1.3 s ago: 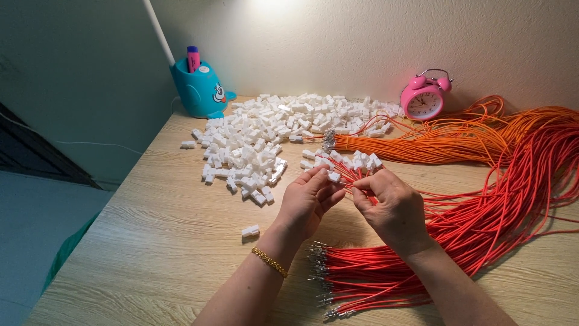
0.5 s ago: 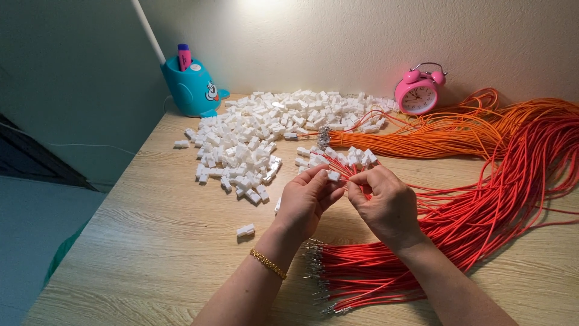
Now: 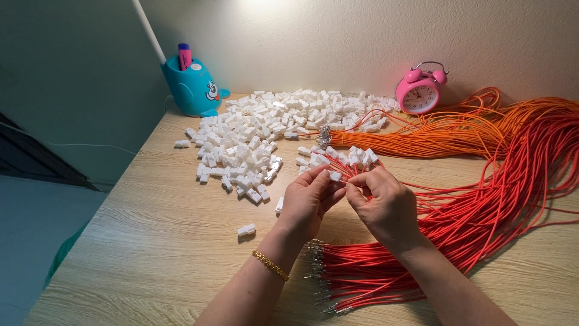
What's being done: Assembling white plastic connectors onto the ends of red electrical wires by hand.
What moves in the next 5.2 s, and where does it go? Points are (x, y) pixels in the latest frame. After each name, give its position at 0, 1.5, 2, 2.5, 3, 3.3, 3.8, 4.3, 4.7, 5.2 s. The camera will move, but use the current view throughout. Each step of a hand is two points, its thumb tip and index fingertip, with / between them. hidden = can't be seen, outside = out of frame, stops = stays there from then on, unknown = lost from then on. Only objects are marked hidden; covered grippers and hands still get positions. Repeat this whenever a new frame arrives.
white plastic connector: (336, 176) (342, 181) (344, 167) hidden hidden hidden hidden hidden hidden hidden
white plastic connector: (280, 206) (280, 206) (280, 206) (280, 206) (280, 206) (280, 206) (280, 206) (315, 195) (320, 184) (322, 188)
red wire with metal terminal: (346, 181) (352, 186) (358, 178) (369, 187) hidden hidden hidden hidden hidden hidden
red wire with metal terminal: hidden hidden hidden hidden (340, 247) (336, 222) (345, 187) (348, 183) stops
left hand: (327, 173)/(329, 168) (333, 176)/(336, 172) (327, 168)/(319, 152) (265, 245)/(263, 218) (285, 207)/(281, 192) (290, 209)/(284, 204) (281, 192)/(290, 185) (312, 194)/(308, 184) (315, 183)/(317, 175) (318, 190)/(321, 180)
right hand: (348, 186)/(351, 182) (344, 189)/(346, 187) (362, 175)/(362, 171) (356, 187)/(357, 179) (342, 250)/(351, 249) (344, 227)/(346, 231) (351, 190)/(349, 194) (352, 185)/(351, 185) (359, 183)/(355, 189) (357, 184)/(357, 188)

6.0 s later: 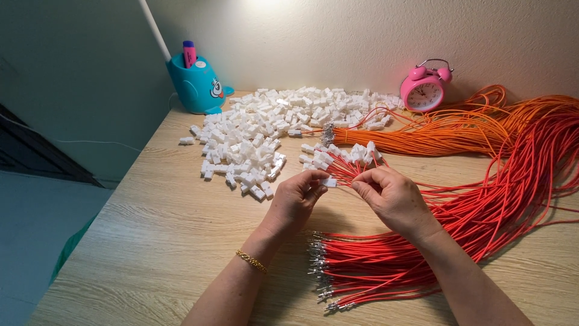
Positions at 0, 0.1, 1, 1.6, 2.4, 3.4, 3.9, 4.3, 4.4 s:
white plastic connector: hidden hidden hidden (300, 174) (312, 178) (320, 184) (320, 183) (321, 184) (324, 186)
red wire with metal terminal: hidden hidden hidden (334, 234) (342, 206) (351, 183) (350, 184) stops
left hand: (325, 188)/(328, 175) (324, 188)/(328, 175) (327, 188)/(331, 177) (300, 181)/(301, 161) (307, 178)/(312, 167) (317, 185)/(315, 165) (317, 185)/(315, 165) (319, 187)/(317, 166) (321, 188)/(320, 167)
right hand: (355, 182)/(354, 182) (356, 182)/(355, 183) (349, 182)/(348, 181) (344, 232)/(345, 235) (354, 210)/(356, 213) (363, 183)/(358, 189) (362, 183)/(359, 191) (361, 185)/(357, 194) (359, 186)/(357, 197)

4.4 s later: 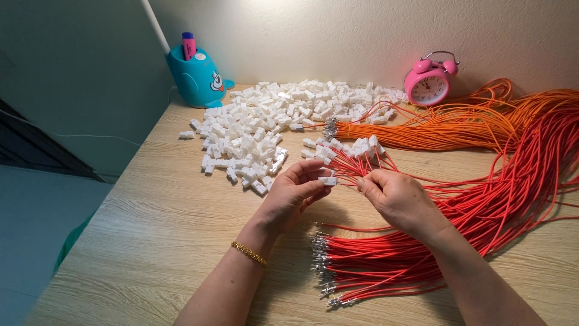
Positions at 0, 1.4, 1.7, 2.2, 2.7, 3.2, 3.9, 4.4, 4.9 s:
white plastic connector: hidden hidden hidden hidden hidden (287, 188) (320, 181) stops
red wire with metal terminal: (353, 183) (348, 185) (349, 181) (366, 183) hidden hidden hidden hidden hidden
red wire with metal terminal: (342, 227) (342, 227) (342, 227) (342, 227) (335, 225) (338, 196) (355, 180) (354, 181) (351, 183)
left hand: (325, 183)/(323, 161) (331, 186)/(329, 168) (331, 182)/(329, 162) (276, 191)/(273, 175) (278, 189)/(278, 179) (282, 188)/(286, 184) (329, 193)/(325, 175) stops
right hand: (364, 182)/(361, 192) (354, 182)/(358, 191) (357, 178)/(355, 182) (358, 188)/(356, 183) (341, 228)/(355, 226) (351, 198)/(345, 196) (365, 180)/(361, 184) (362, 178)/(361, 178) (358, 181)/(359, 179)

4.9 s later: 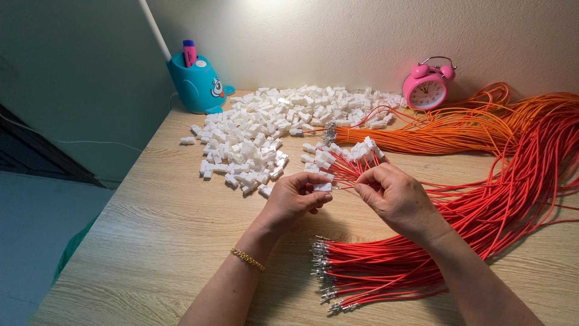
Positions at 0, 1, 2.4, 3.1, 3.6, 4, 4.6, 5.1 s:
white plastic connector: hidden hidden (320, 188) (318, 182) (319, 183) (322, 187) (326, 188) (377, 155)
red wire with metal terminal: (350, 187) (385, 164) hidden hidden hidden hidden hidden hidden
red wire with metal terminal: hidden hidden (342, 212) (354, 184) (354, 186) (351, 189) (348, 191) (382, 169)
left hand: (331, 197)/(328, 181) (290, 188)/(291, 165) (320, 196)/(323, 181) (320, 191)/(321, 176) (321, 193)/(320, 177) (324, 196)/(326, 181) (330, 195)/(331, 181) (294, 175)/(299, 159)
right hand: (357, 185)/(358, 183) (391, 168)/(388, 152) (352, 218)/(352, 226) (366, 190)/(363, 194) (366, 190)/(365, 199) (362, 192)/(362, 199) (360, 192)/(358, 201) (386, 167)/(381, 166)

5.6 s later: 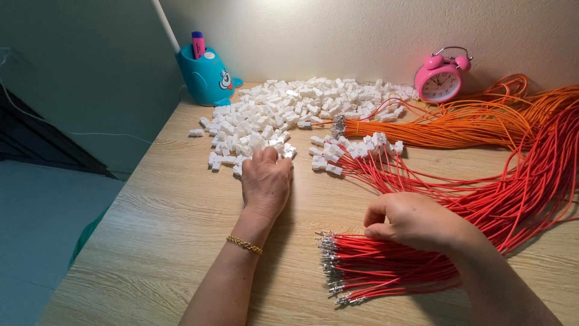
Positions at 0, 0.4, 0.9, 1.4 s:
red wire with metal terminal: (356, 235) (351, 230) (368, 175) (368, 175)
left hand: (288, 167)/(284, 171) (293, 169)/(290, 173) (327, 176)/(328, 166) (322, 176)/(326, 167)
right hand: (368, 232)/(371, 234) (362, 233)/(368, 235) (380, 178)/(377, 177) (381, 177)/(381, 175)

